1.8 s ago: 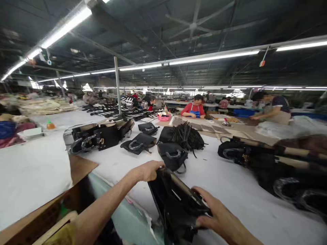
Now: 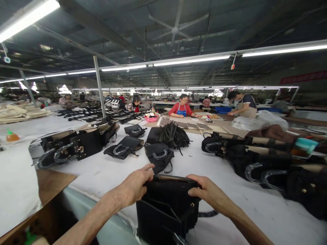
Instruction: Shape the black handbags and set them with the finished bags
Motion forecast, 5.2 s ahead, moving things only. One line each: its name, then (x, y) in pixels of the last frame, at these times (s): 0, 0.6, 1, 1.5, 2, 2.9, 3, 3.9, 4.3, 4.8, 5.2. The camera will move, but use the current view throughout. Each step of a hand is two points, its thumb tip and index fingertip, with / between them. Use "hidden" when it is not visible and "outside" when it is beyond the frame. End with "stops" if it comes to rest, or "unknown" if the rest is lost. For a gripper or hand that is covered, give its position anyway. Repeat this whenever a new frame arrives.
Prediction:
black handbag: (168, 208) (169, 205) (170, 205) (170, 206) (170, 204) (171, 206) (172, 208) (174, 214) (173, 216) (169, 215) (172, 214)
left hand: (139, 190)/(150, 185) (155, 185)/(151, 185) (156, 178)/(154, 180) (152, 181)/(153, 183) (152, 180)/(153, 182) (152, 188)/(153, 187) (152, 188)/(152, 187) (155, 184)/(156, 186) (146, 201)/(154, 177) (152, 186)/(158, 185) (154, 181)/(155, 186)
right hand: (192, 192)/(188, 190) (193, 188)/(189, 191) (194, 190)/(191, 192) (194, 188)/(190, 188) (188, 182)/(187, 188) (174, 177)/(176, 183) (176, 179)/(179, 186) (170, 180)/(172, 182) (168, 179)/(170, 184) (174, 181)/(178, 187) (172, 180)/(171, 178)

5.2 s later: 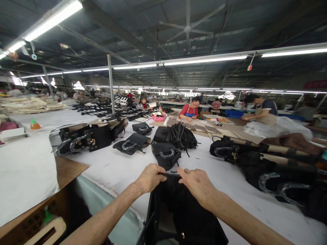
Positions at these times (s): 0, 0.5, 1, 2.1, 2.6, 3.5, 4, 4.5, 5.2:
black handbag: (182, 214) (175, 212) (175, 214) (169, 213) (168, 209) (167, 201) (168, 203) (171, 211) (172, 213)
left hand: (164, 179)/(165, 183) (164, 178)/(166, 182) (164, 178)/(168, 181) (165, 177)/(168, 173) (144, 213)/(149, 199) (150, 179)/(154, 184) (152, 177)/(149, 186) (148, 185)/(152, 193) (153, 192)/(164, 188)
right hand: (182, 180)/(181, 178) (180, 179)/(176, 180) (173, 179)/(174, 184) (170, 179)/(165, 174) (168, 174)/(170, 178) (180, 177)/(182, 182) (180, 178)/(185, 183) (179, 184)/(187, 190) (177, 181)/(183, 190)

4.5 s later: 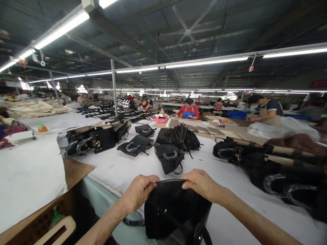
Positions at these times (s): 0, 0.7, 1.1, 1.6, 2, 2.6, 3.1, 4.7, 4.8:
black handbag: (176, 210) (177, 212) (177, 214) (175, 218) (175, 213) (176, 215) (178, 216) (183, 208) (183, 208)
left hand: (154, 185)/(157, 193) (159, 191)/(169, 188) (170, 189)/(170, 193) (165, 186)/(166, 194) (153, 190)/(149, 200) (144, 197)/(147, 204) (139, 186)/(144, 183) (161, 182)/(166, 180) (160, 184)/(166, 180)
right hand: (183, 184)/(191, 190) (181, 181)/(188, 190) (182, 183)/(190, 192) (172, 191)/(177, 193) (192, 182)/(195, 187) (193, 185)/(193, 186) (164, 187)/(163, 189) (211, 225)/(216, 198) (205, 212)/(207, 192)

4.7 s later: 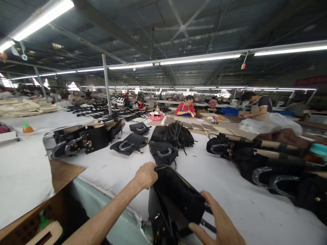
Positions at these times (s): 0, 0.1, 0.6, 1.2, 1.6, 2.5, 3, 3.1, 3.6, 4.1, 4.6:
black handbag: (175, 206) (175, 206) (171, 209) (172, 207) (173, 207) (174, 208) (173, 207) (174, 208) (172, 211) (171, 213) (176, 214)
left hand: (153, 181)/(158, 178) (152, 183)/(159, 178) (143, 193)/(155, 187) (154, 192)/(161, 188) (159, 192)/(164, 189) (158, 184)/(153, 192) (158, 183)/(154, 192) (157, 183)/(153, 192) (155, 183)/(151, 192) (153, 181)/(155, 189) (148, 174)/(147, 176)
right hand: (202, 221)/(207, 194) (197, 209)/(199, 188) (196, 194)/(201, 198) (198, 187)/(192, 183) (193, 182)/(194, 190) (191, 182)/(196, 191) (174, 177)/(179, 183) (171, 177)/(175, 183) (163, 180)/(169, 184) (157, 182)/(163, 186) (162, 180)/(165, 185)

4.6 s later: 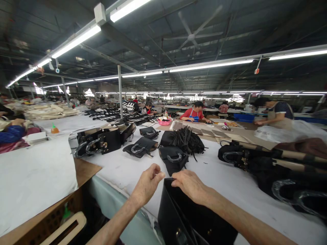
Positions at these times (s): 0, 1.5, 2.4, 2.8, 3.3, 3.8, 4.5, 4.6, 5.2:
black handbag: (189, 214) (198, 207) (200, 207) (200, 206) (195, 208) (194, 203) (191, 197) (190, 197) (190, 200)
left hand: (163, 174)/(161, 176) (173, 182)/(175, 185) (191, 181)/(191, 183) (194, 176)/(189, 182) (176, 168)/(176, 174) (179, 177)/(172, 186) (171, 177)/(170, 181) (171, 177)/(169, 181) (172, 174)/(169, 183)
right hand: (175, 181)/(178, 186) (209, 183)/(215, 191) (207, 182)/(213, 189) (204, 179)/(206, 181) (195, 178)/(200, 183) (192, 173)/(195, 182) (184, 170)/(190, 178) (183, 172)/(185, 178) (180, 174)/(184, 179)

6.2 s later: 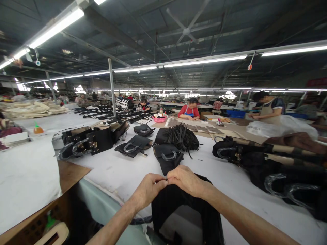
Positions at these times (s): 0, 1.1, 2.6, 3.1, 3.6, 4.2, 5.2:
black handbag: (186, 211) (207, 237) hidden hidden hidden hidden hidden
black handbag: (169, 157) (169, 157) (169, 157) (168, 151) (179, 188) (190, 202) (181, 195)
left hand: (167, 184)/(164, 192) (176, 214)/(180, 209) unknown
right hand: (167, 181)/(174, 187) (223, 208)/(217, 203) unknown

